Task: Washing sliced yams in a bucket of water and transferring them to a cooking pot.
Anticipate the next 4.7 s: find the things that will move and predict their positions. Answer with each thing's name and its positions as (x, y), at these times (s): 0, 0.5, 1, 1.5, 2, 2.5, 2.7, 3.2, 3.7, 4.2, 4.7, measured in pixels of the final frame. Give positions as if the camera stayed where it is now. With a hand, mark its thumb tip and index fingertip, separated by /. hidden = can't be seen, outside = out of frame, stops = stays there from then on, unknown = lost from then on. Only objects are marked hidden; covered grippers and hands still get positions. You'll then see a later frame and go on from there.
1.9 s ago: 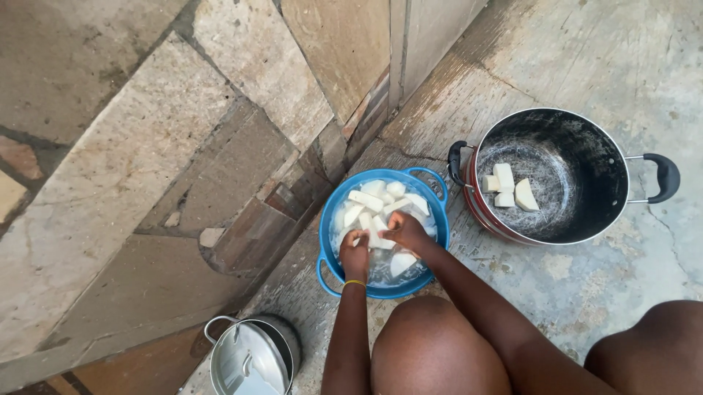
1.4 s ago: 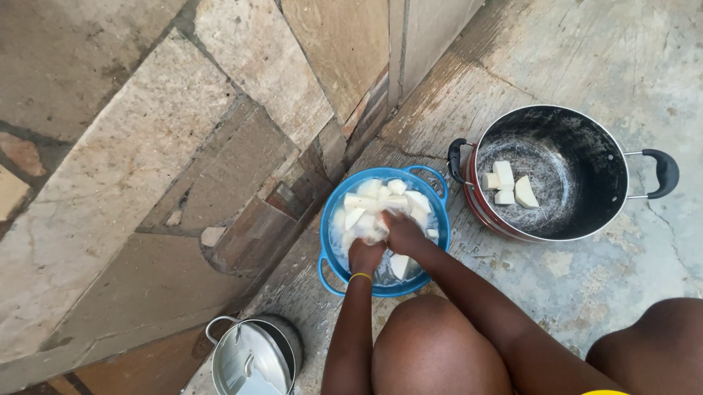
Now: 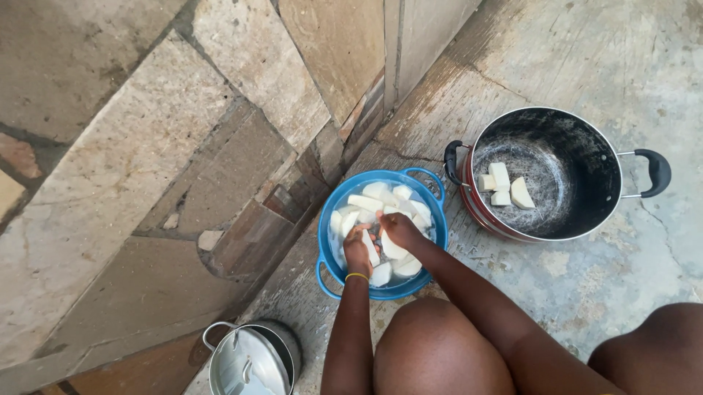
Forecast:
half-moon yam slice: (392, 245) (385, 217) (380, 229) (384, 230) (388, 225) (399, 209) (413, 188) (518, 132) (540, 178) (532, 193) (535, 181)
long yam wedge: (370, 248) (372, 249) (373, 250) (374, 243) (370, 236) (376, 186) (403, 137) (507, 116) (519, 178) (522, 174) (527, 153)
left hand: (361, 228)/(369, 225) (371, 239)/(363, 228) (369, 231)/(373, 226) (361, 222)/(373, 229) (369, 209)/(371, 215) (384, 179)/(386, 179) (417, 129)/(418, 128) (494, 90)/(493, 86) (504, 159)/(503, 155) (511, 171)/(512, 168) (517, 176)/(521, 173)
right hand: (378, 215)/(380, 231) (381, 225)/(394, 201) (382, 220)/(385, 219) (381, 217)/(390, 230) (383, 216)/(388, 227) (392, 197)/(400, 203) (412, 173)/(415, 177) (522, 128)/(517, 134) (543, 174)/(539, 184) (536, 193)/(531, 201) (534, 193)/(534, 192)

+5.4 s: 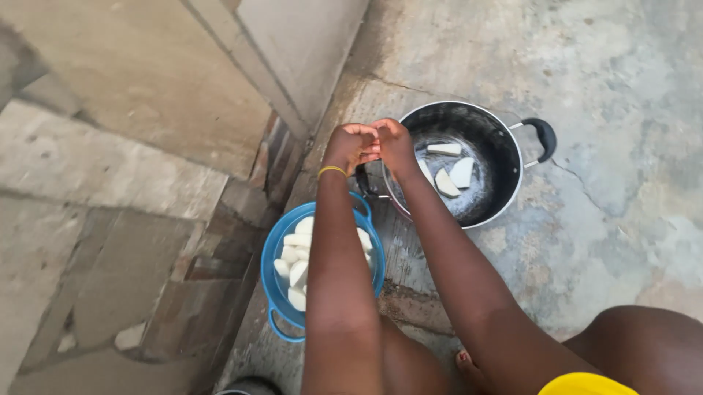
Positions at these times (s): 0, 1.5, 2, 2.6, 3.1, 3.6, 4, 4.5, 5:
handful of yam chunks: hidden (313, 244) (299, 246) (298, 252) (311, 244) (305, 244) (315, 250) (308, 242) (299, 224)
left hand: (372, 135)/(375, 135) (315, 254)/(300, 246) (297, 248)/(291, 238) (284, 252)/(280, 240) (313, 261)/(301, 246) (292, 247)/(300, 248) (291, 251)/(309, 252) (288, 240)/(308, 243) (288, 231)/(286, 219)
right hand: (381, 128)/(371, 131) (319, 247)/(318, 233) (294, 239)/(305, 233) (308, 235)/(303, 217) (329, 248)/(321, 232) (307, 239)/(315, 236) (306, 224)/(321, 250) (294, 223)/(301, 241) (296, 210)/(294, 215)

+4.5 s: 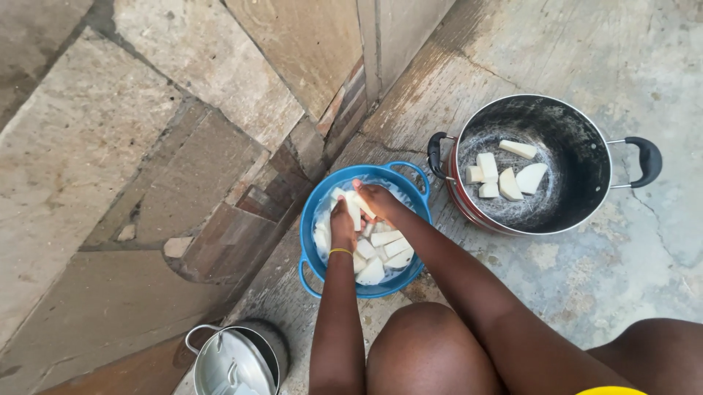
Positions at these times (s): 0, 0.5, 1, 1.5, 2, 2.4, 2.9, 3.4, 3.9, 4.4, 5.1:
handful of yam chunks: (357, 206) (353, 187) (369, 156) (439, 120) (490, 153) (495, 161) (486, 158) (486, 157) (492, 155) stops
small yam piece: hidden hidden hidden hidden hidden hidden hidden hidden hidden (369, 199) (347, 215)
left hand: (340, 198)/(358, 207) (346, 189)/(347, 177) (370, 166)/(362, 146) (448, 117)/(440, 110) (502, 157)/(495, 147) (506, 168)/(507, 154) (495, 179)/(498, 164) (497, 174)/(492, 169) (475, 148)/(481, 127) (367, 211)/(359, 192) (355, 221)/(339, 200)
right hand: (355, 183)/(355, 203) (361, 170)/(355, 175) (386, 142)/(376, 143) (473, 103)/(456, 104) (503, 157)/(500, 147) (508, 168)/(524, 152) (502, 175)/(507, 155) (506, 169)/(539, 151) (487, 123)/(484, 110) (377, 181)/(369, 171) (355, 216)/(353, 209)

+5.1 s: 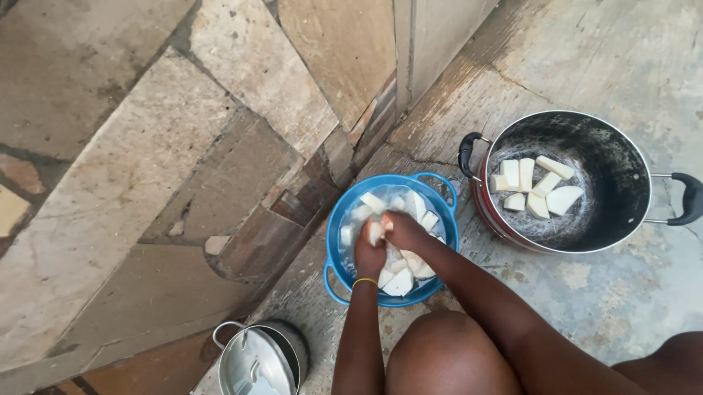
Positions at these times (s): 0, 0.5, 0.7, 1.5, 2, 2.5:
left hand: (384, 238)/(370, 216) (375, 222)/(380, 229) (367, 220)/(377, 230) (373, 224)/(381, 223) stops

